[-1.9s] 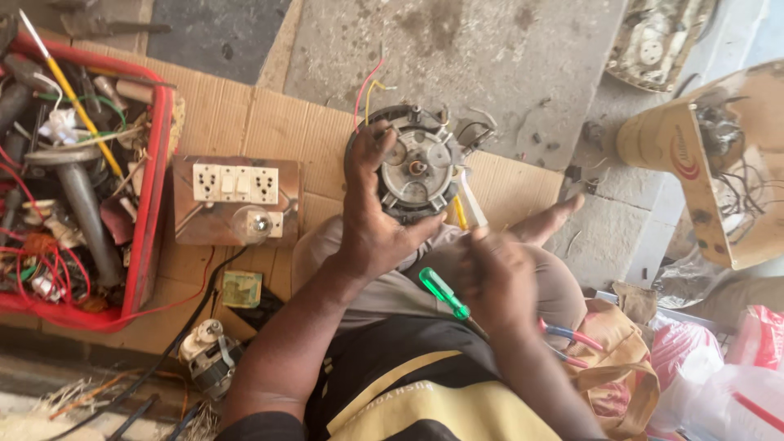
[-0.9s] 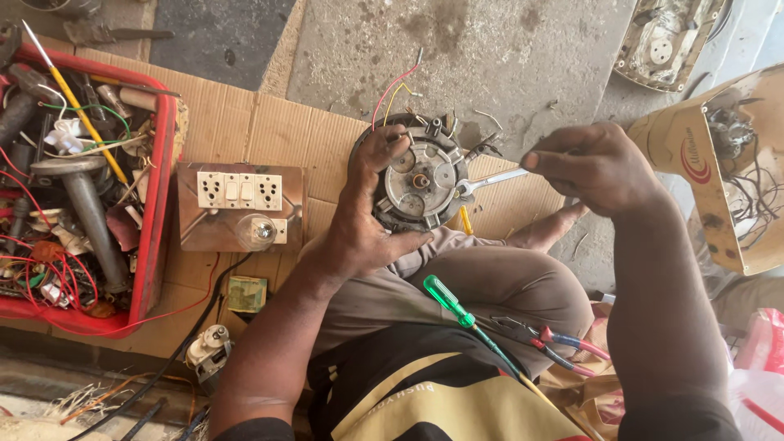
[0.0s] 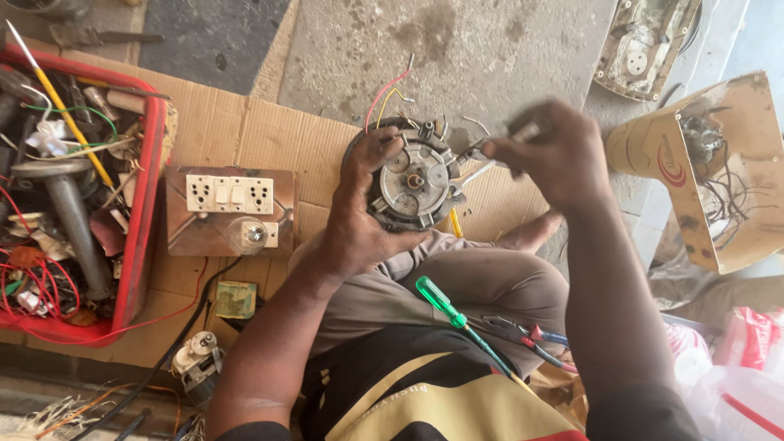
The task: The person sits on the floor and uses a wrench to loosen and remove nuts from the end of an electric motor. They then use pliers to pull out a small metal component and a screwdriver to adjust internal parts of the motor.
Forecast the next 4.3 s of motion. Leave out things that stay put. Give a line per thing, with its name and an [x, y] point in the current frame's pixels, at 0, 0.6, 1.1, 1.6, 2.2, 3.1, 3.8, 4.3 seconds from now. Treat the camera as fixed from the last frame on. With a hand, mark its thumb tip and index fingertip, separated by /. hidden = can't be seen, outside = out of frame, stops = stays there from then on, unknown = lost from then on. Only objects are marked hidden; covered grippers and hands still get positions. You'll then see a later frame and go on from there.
steel wrench: [490, 163] [464, 224] [465, 270] [489, 201] [481, 196] [489, 207] [458, 226] [496, 232]
left hand: [432, 233]/[398, 145] [429, 222]/[393, 138] [420, 224]/[401, 139] [427, 242]/[411, 138] [432, 230]/[408, 139] [429, 223]/[409, 134] [428, 222]/[407, 134] [421, 219]/[410, 131]
right hand: [486, 142]/[509, 127] [471, 244]/[450, 246] [470, 295]/[457, 281] [500, 201]/[493, 195] [491, 194]/[482, 194] [497, 212]/[485, 203] [446, 243]/[451, 229] [502, 242]/[490, 225]

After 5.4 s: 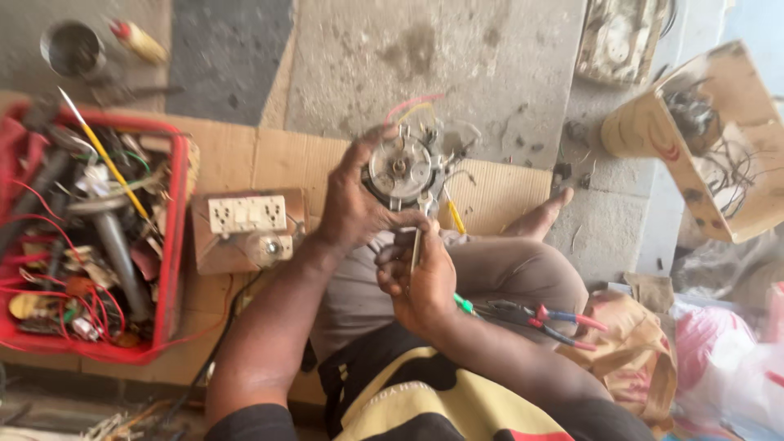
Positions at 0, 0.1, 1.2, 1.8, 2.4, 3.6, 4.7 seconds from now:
steel wrench: [419, 239] [427, 237] [446, 209] [419, 256] [395, 239] [485, 180] [440, 227]
electric motor with wires: [401, 170] [399, 169] [416, 167] [417, 172] [407, 165] [408, 171] [408, 178]
left hand: [430, 223]/[393, 127] [428, 226]/[392, 127] [449, 165]/[422, 147] [444, 159]/[419, 151] [432, 167]/[375, 104] [434, 201]/[404, 126] [430, 155]/[422, 144]
right hand: [433, 230]/[407, 236] [436, 225]/[416, 237] [446, 225]/[443, 230] [411, 253]/[404, 221] [374, 252]/[368, 236] [500, 184]/[493, 179] [442, 233]/[421, 231]

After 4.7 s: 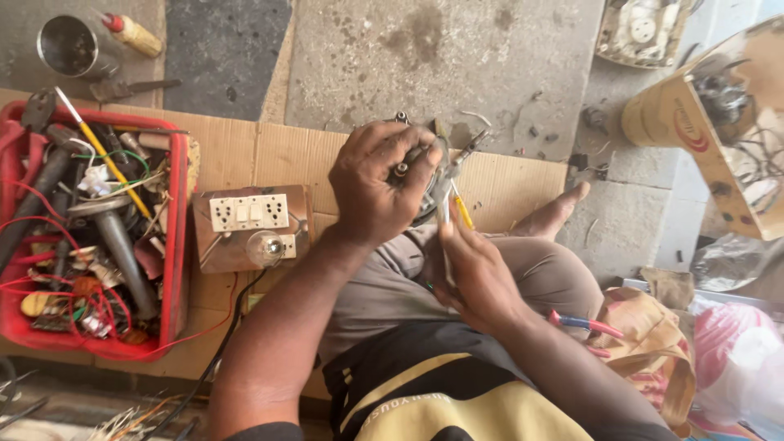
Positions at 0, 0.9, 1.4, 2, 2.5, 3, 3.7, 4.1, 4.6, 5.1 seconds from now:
steel wrench: [446, 223] [477, 201] [511, 220] [483, 168] [463, 158] [458, 162] [442, 238] [478, 237] [491, 193] [474, 186]
left hand: [433, 150]/[426, 139] [442, 168]/[435, 155] [447, 165]/[444, 137] [443, 172]/[439, 132] [455, 178]/[433, 147] [449, 180]/[434, 152] [441, 164]/[427, 146] [438, 170]/[434, 141] [442, 172]/[427, 123] [445, 170]/[434, 150]
right hand: [448, 229]/[427, 226] [477, 197]/[468, 202] [519, 232]/[508, 215] [496, 169]/[492, 157] [474, 160]/[470, 148] [466, 164]/[460, 148] [439, 233]/[436, 235] [481, 249]/[469, 250] [510, 201]/[502, 190] [497, 203]/[481, 185]

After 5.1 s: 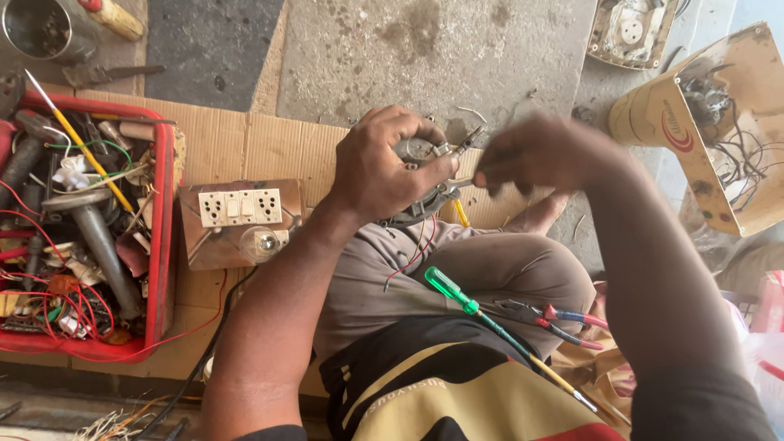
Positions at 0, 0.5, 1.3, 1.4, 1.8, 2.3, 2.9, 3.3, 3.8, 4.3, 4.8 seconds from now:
steel wrench: [472, 181] [440, 218] [479, 197] [478, 199] [468, 196] [474, 200] [481, 203] [482, 199] [470, 176] [473, 193] [450, 220]
left hand: [447, 165]/[436, 144] [438, 153]/[423, 132] [440, 174]/[428, 136] [439, 174]/[429, 137] [446, 180]/[431, 136] [443, 177]/[435, 142] [449, 174]/[432, 147] [456, 180]/[437, 151] [470, 181]/[440, 150] [456, 154]/[443, 144] [449, 148]/[437, 141]
right hand: [495, 198]/[479, 181] [443, 220]/[426, 230] [496, 207]/[486, 198] [491, 208]/[481, 199] [478, 203]/[468, 196] [487, 205]/[477, 199] [498, 211]/[486, 201] [499, 202]/[489, 194] [479, 174]/[479, 165] [485, 187]/[490, 209] [420, 266]/[440, 197]

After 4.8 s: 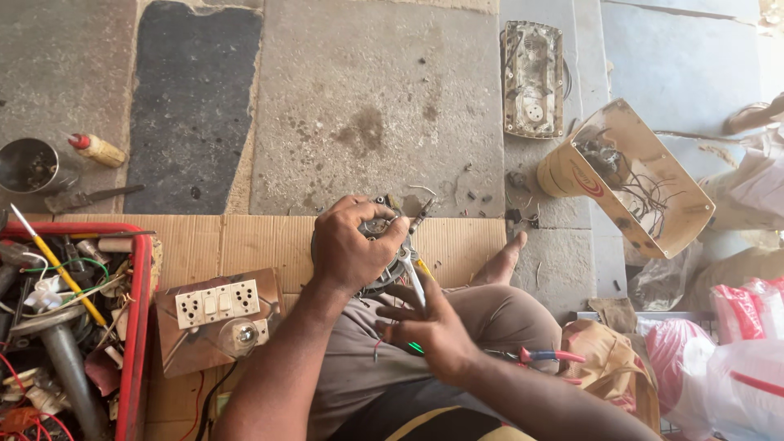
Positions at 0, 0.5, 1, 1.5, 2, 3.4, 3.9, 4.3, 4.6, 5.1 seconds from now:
steel wrench: [416, 284] [394, 270] [385, 306] [450, 270] [450, 250] [438, 266] [429, 277] [429, 280] [414, 253] [476, 183]
left hand: [402, 221]/[391, 217] [394, 209]/[380, 209] [393, 222]/[363, 209] [396, 230]/[359, 203] [400, 238]/[366, 214] [410, 233]/[395, 229] [408, 232]/[390, 224] [407, 236]/[390, 229] [400, 212]/[381, 206] [398, 246]/[372, 210]
right hand: [395, 332]/[404, 265] [346, 315]/[386, 255] [368, 331]/[361, 327] [439, 290]/[424, 275] [464, 264]/[454, 249] [445, 262]/[464, 287] [440, 277]/[441, 304] [440, 282]/[435, 304] [427, 252]/[426, 279] [482, 196]/[471, 207]

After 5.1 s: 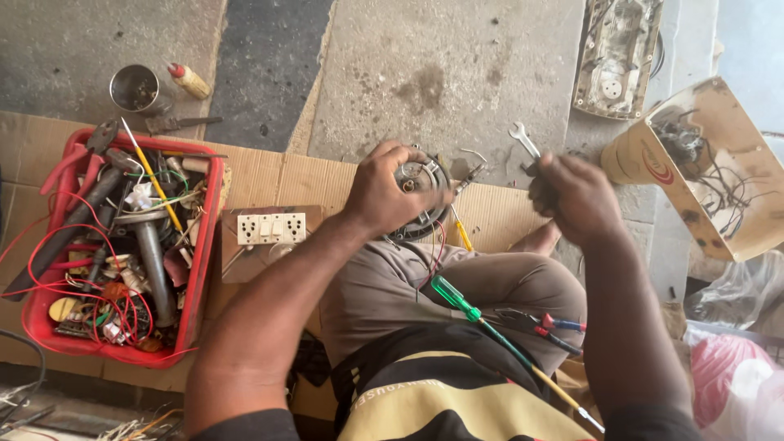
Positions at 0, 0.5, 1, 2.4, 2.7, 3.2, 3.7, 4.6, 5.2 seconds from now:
steel wrench: [533, 151] [537, 190] [396, 167] [557, 236] [568, 258] [550, 238] [546, 238] [541, 243] [532, 242]
electric motor with wires: [413, 195] [411, 188] [393, 202] [474, 199] [466, 187] [465, 185] [460, 184] [446, 185] [449, 184]
left hand: [442, 201]/[422, 164] [401, 212]/[401, 141] [357, 216]/[402, 242] [494, 256]/[488, 176] [482, 234]/[476, 182] [481, 234]/[476, 189] [479, 231]/[467, 162] [460, 223]/[456, 178] [473, 223]/[457, 163]
right hand: [537, 164]/[524, 175] [513, 195]/[516, 190] [387, 183]/[418, 194] [535, 250]/[517, 266] [523, 260]/[526, 240] [529, 233]/[503, 241] [528, 239]/[502, 247] [505, 244]/[504, 244] [494, 242]/[488, 239]

